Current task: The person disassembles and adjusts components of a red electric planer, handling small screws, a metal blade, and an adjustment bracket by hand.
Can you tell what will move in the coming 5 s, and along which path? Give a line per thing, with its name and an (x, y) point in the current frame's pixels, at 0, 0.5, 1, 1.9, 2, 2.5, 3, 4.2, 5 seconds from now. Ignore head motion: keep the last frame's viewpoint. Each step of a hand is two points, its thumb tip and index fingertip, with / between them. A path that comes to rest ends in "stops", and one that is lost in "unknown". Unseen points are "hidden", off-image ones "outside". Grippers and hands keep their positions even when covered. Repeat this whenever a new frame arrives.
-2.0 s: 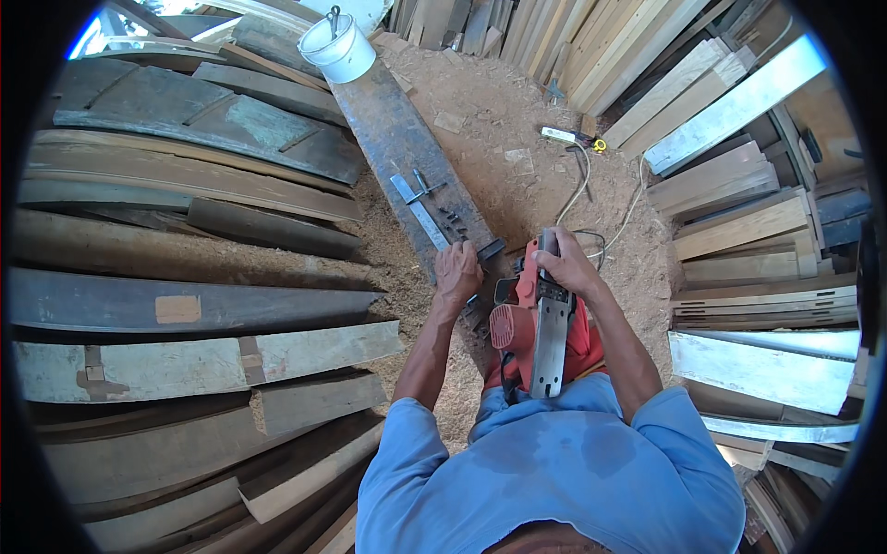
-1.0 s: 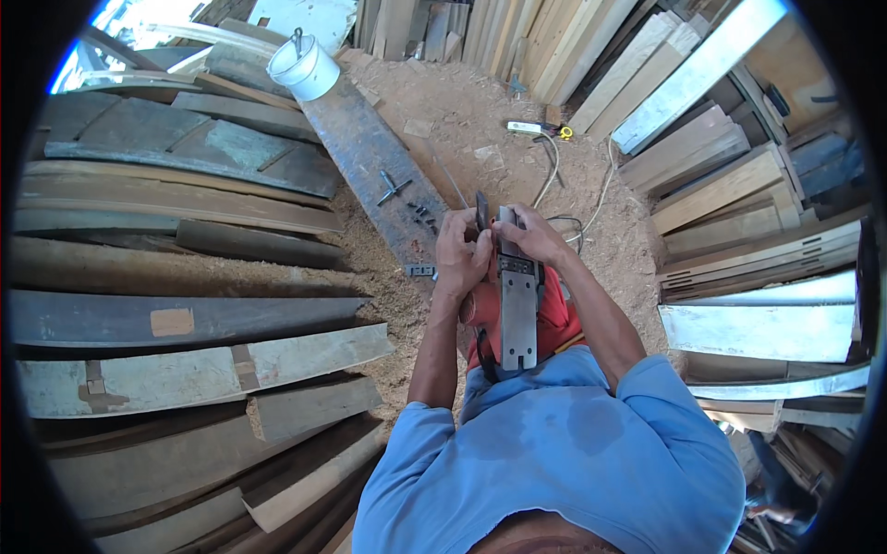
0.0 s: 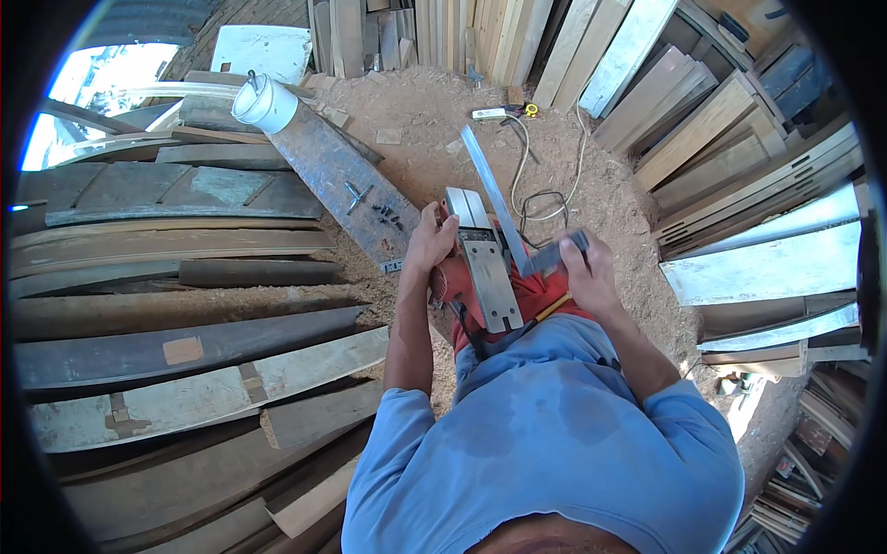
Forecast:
red electric planer: (478, 270) (483, 265) (493, 262) (489, 267) (489, 267) (484, 262) (488, 258) (468, 291) (471, 292)
metal try square with black handle: (504, 216) (514, 260) (521, 264) (513, 261) (513, 260) (533, 270) (552, 280) (603, 257) (486, 261)
left hand: (451, 216)/(431, 203) (462, 227)/(451, 206) (482, 235)/(465, 201) (474, 233)/(468, 209) (473, 233)/(469, 210) (466, 216)/(457, 207) (484, 209)/(466, 194) (407, 235)/(417, 225) (422, 231)/(428, 215)
right hand: (567, 240)/(559, 244) (570, 289)/(563, 290) (584, 298)/(575, 298) (587, 305)/(576, 303) (587, 304)/(576, 303) (537, 284)/(539, 283) (479, 333)/(474, 321) (630, 254)/(622, 237) (576, 250)/(567, 246)

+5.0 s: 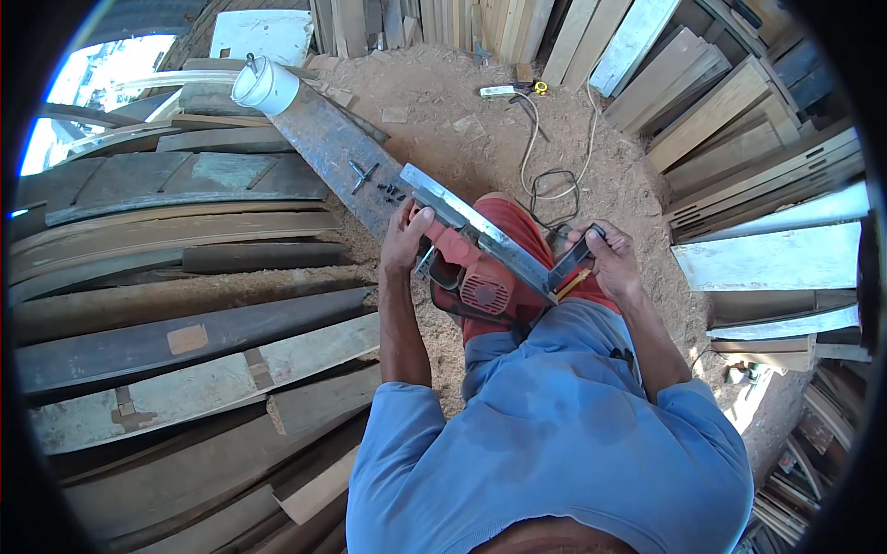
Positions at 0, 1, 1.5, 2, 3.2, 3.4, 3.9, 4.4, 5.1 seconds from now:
red electric planer: (480, 274) (504, 241) (497, 212) (544, 266) (502, 241) (486, 253) (479, 276) (481, 281) (488, 283)
metal try square with black handle: (495, 242) (572, 271) hidden hidden (563, 255) (528, 235) (526, 227) (523, 219) (507, 246)
left hand: (428, 211)/(434, 195) (471, 167)/(467, 187) (462, 173)/(464, 170) (494, 229)/(479, 224) (448, 208)/(437, 211) (426, 202)/(414, 210) (419, 213)/(428, 216) (407, 221)/(424, 214) (417, 196)/(433, 203)
right hand: (589, 231)/(579, 227) (505, 315)/(514, 284) (492, 253)/(504, 229) (573, 284)/(558, 256) (503, 302)/(507, 279) (487, 317)/(481, 300) (555, 269)/(538, 241) (622, 235)/(610, 232) (617, 253)/(605, 254)

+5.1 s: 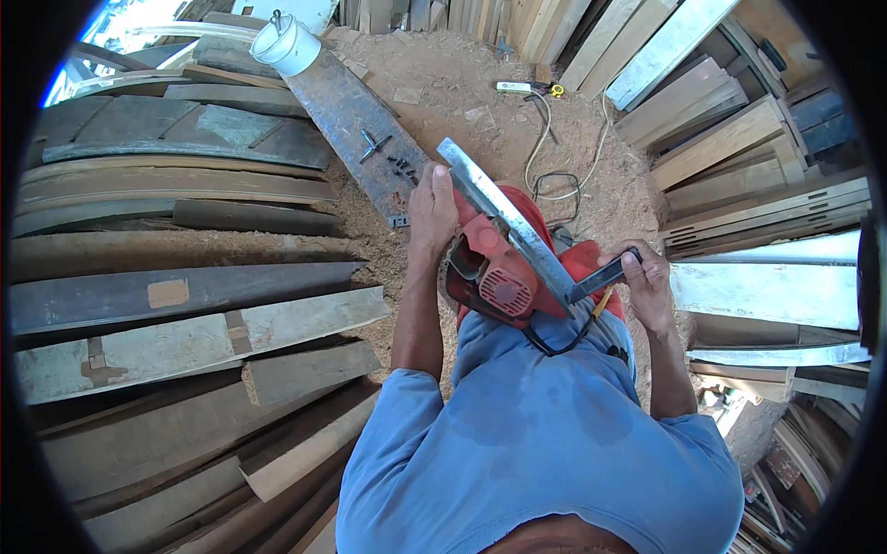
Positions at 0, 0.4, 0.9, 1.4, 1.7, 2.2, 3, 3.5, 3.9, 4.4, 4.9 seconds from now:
left hand: (437, 168)/(449, 179) (444, 163)/(450, 179) (428, 168)/(444, 183) (444, 162)/(449, 180) (443, 163)/(450, 181) (441, 167)/(449, 182) (409, 185)/(428, 191) (416, 179)/(438, 188) (422, 174)/(444, 182) (420, 179)/(439, 188) (416, 182)/(434, 192)

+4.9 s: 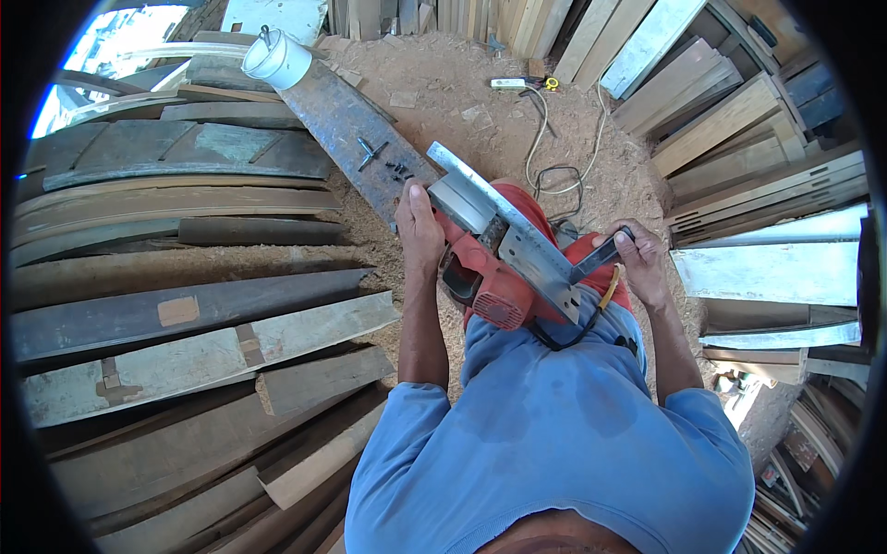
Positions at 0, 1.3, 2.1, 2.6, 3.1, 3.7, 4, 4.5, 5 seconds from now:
red electric planer: (498, 269) (516, 233) (550, 253) (565, 278) (507, 217) (495, 232) (474, 245) (484, 248) (491, 250)
metal try square with black handle: (516, 224) (615, 223) hidden hidden (565, 193) (575, 186) (581, 181) (531, 206) (514, 219)
left hand: (413, 187)/(432, 195) (479, 156)/(464, 162) (511, 209)/(497, 203) (514, 255)/(508, 243) (470, 195)/(461, 183) (445, 175)/(446, 193) (408, 186)/(433, 194) (442, 188)/(442, 188) (447, 193)/(439, 192)
right hand: (618, 232)/(606, 232) (536, 283)/(549, 262) (570, 273)/(581, 248) (605, 278)/(603, 260) (511, 277)/(521, 250) (555, 252)/(537, 221) (628, 215)/(624, 200) (605, 222)/(599, 216) (593, 229)/(587, 224)

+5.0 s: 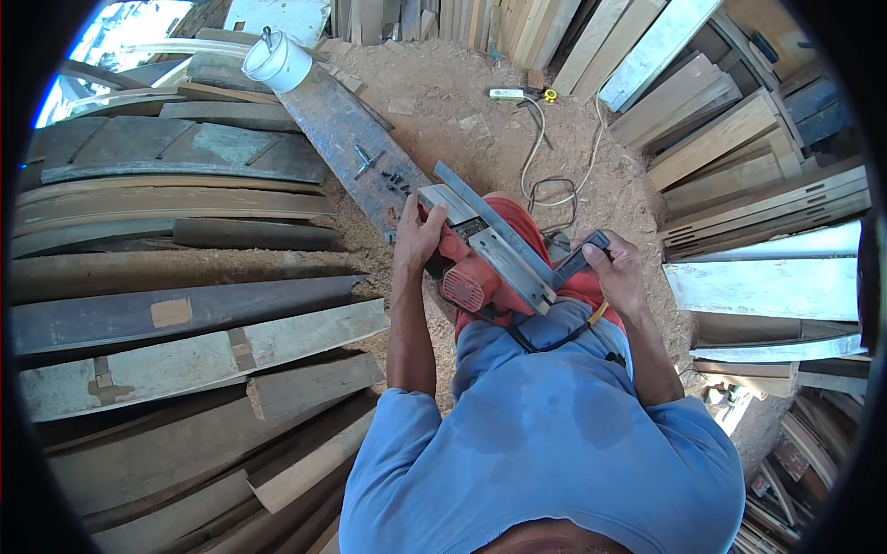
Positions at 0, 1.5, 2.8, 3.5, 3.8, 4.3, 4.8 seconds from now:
red electric planer: (484, 263) (493, 264) (493, 266) (516, 240) (511, 219) (540, 256) (565, 291)
metal try square with black handle: (507, 234) (514, 231) (513, 238) (588, 237) (557, 193) hidden hidden
left hand: (441, 205)/(433, 204) (445, 190)/(444, 203) (448, 184)/(449, 198) (467, 170)/(455, 181) (464, 168)/(449, 181) (503, 218)/(484, 215) (519, 289)/(506, 272)
right hand: (585, 246)/(579, 241) (594, 255)/(588, 251) (602, 266)/(593, 259) (512, 305)/(520, 279) (512, 270)/(509, 247) (571, 278)/(572, 255) (615, 294)/(607, 277)

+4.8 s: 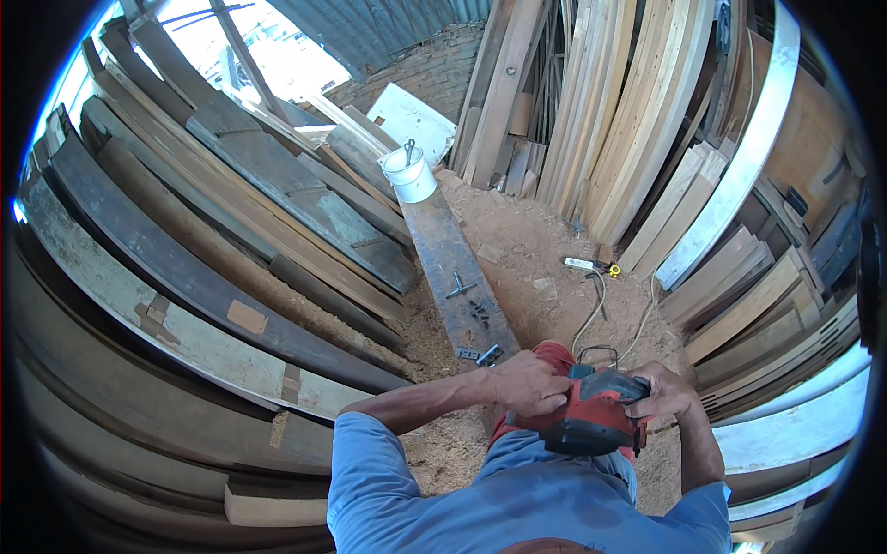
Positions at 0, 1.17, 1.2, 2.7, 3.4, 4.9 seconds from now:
red electric planer: (593, 409) (538, 386) stops
left hand: (559, 402)/(552, 390) (512, 325)/(512, 341) (508, 325)/(510, 340) (518, 320)/(520, 325) (505, 324)/(513, 331) (507, 327)/(510, 325)
right hand: (630, 413)/(627, 401) (603, 392)/(598, 368) (618, 385)/(616, 360) (629, 385)/(623, 389) (621, 378)/(617, 379) (625, 391)/(621, 389)

